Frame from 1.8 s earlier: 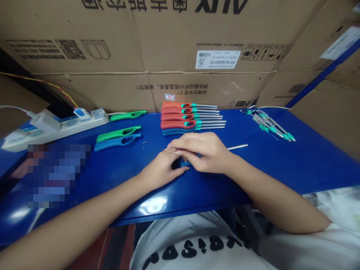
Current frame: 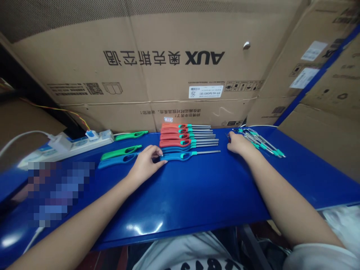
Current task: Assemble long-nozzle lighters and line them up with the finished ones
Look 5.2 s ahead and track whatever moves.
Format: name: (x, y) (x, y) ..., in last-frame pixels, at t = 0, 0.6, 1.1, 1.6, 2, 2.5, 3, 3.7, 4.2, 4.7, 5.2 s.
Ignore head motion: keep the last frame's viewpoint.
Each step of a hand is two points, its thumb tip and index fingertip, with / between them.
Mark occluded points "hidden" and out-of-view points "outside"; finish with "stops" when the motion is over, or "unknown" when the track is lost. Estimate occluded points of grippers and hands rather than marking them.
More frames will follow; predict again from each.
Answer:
blue lighter shell half: (117, 161) (117, 161) (117, 161) (122, 160) (121, 153) (176, 178) (176, 175) (188, 180) (188, 185) (189, 182) (184, 182)
blue lighter shell half: (116, 159) (116, 159) (116, 159) (121, 158) (120, 150) (174, 175) (175, 172) (179, 170) (182, 166) (178, 167) (178, 167)
metal nozzle with wires and teal collar: hidden hidden hidden hidden hidden hidden hidden hidden hidden (258, 139) (246, 133)
left hand: (168, 160)/(161, 157) (167, 160)/(162, 157) (125, 149)/(127, 143) (116, 164)/(121, 154) (121, 158)/(121, 153) (177, 181)/(181, 172) (167, 181)/(172, 172) (170, 177)/(175, 168) (179, 178)/(180, 171) (179, 188)/(178, 180) (174, 188)/(173, 181)
right hand: (230, 145)/(228, 138) (226, 141)/(227, 135) (228, 131)/(229, 128) (225, 130)/(224, 126) (223, 130)/(221, 126) (192, 169)/(194, 164) (193, 178)/(195, 174) (199, 169)/(205, 171) (221, 140)/(225, 144) (259, 145)/(259, 143) unknown

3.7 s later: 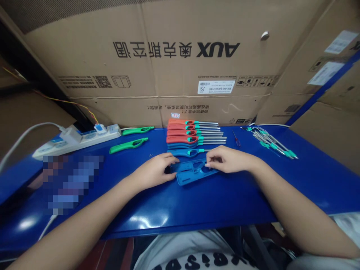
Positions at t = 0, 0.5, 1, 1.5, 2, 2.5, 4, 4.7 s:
blue lighter shell half: (196, 177) (195, 182) (196, 179) (191, 179) (187, 176) stops
metal nozzle with wires and teal collar: hidden hidden (268, 138) (256, 131) (239, 121) (218, 142) (204, 164) (206, 174)
left hand: (177, 173)/(181, 164) (186, 174)/(187, 168) (185, 184)/(184, 177) (180, 184)/(179, 177) (175, 183)/(174, 178) (175, 182)/(173, 175) (180, 157)/(181, 156) (182, 173)/(187, 173)
right hand: (206, 166)/(213, 169) (230, 138)/(234, 142) (269, 145)/(268, 143) unknown

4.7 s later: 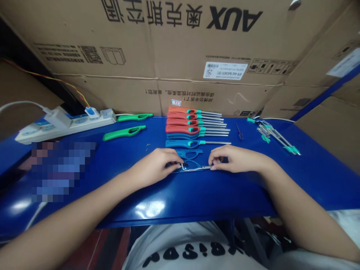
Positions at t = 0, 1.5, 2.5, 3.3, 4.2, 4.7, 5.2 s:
blue lighter shell half: (187, 167) (186, 167) (185, 168) (185, 166) (183, 173) stops
left hand: (181, 165)/(186, 166) (179, 166)/(181, 168) (174, 171)/(175, 171) (177, 170)/(187, 161) (181, 180)/(191, 170) stops
right hand: (212, 169)/(212, 170) (214, 164)/(214, 170) (212, 168)/(216, 171) (205, 170)/(204, 169) (196, 172)/(193, 172) (196, 174)/(194, 174) (200, 174)/(196, 174)

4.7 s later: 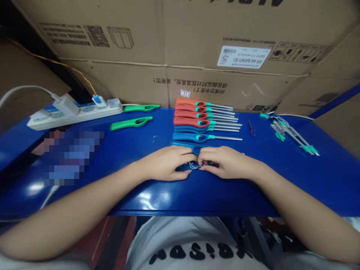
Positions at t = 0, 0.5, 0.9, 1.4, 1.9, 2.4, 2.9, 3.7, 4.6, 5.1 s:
blue lighter shell half: (190, 167) (190, 167) (191, 165) (192, 164) (191, 166) (192, 167) (191, 166) (191, 166) (196, 165) (197, 165)
right hand: (203, 168)/(202, 169) (208, 169)/(203, 169) (204, 168)/(207, 169) (210, 169)/(208, 168) (199, 164)/(204, 164) (200, 166)/(200, 167) (201, 165)/(202, 166) (204, 164)/(200, 166) (206, 167)/(206, 163) (208, 166)/(206, 163)

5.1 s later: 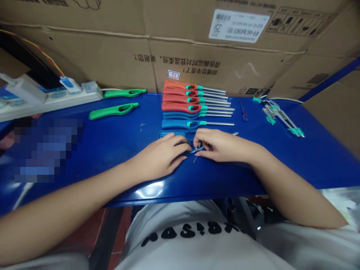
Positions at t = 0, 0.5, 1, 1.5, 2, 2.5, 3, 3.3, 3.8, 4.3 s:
metal nozzle with wires and teal collar: (205, 147) (206, 149) (207, 151) (216, 146) (218, 147) (217, 152) stops
small teal plastic trigger: hidden hidden hidden hidden hidden hidden hidden (259, 106) (207, 138) (201, 142)
left hand: (186, 157)/(192, 153) (186, 156)/(190, 155) (183, 157)/(190, 155) (182, 154)/(190, 154) (182, 153)/(186, 149) (178, 151)/(186, 145) (183, 154)/(189, 144) (183, 157)/(190, 144) (187, 159)/(189, 147) (186, 159)/(189, 148)
right hand: (199, 153)/(197, 150) (202, 154)/(200, 153) (202, 158)/(198, 156) (257, 109)/(257, 106) (270, 116)/(270, 113) (264, 117)/(272, 116) (265, 120)/(269, 117) (257, 108)/(260, 111) (210, 139)/(214, 137) (209, 144)/(207, 147)

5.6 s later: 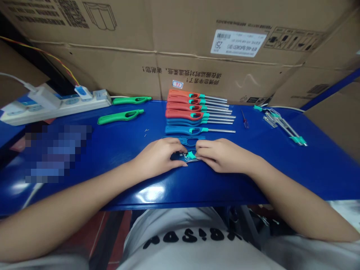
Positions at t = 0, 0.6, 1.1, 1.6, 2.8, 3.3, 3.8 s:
left hand: (186, 165)/(187, 155) (186, 165)/(187, 154) (182, 159)/(190, 157) (183, 161)/(187, 159) (178, 163)/(180, 167) unknown

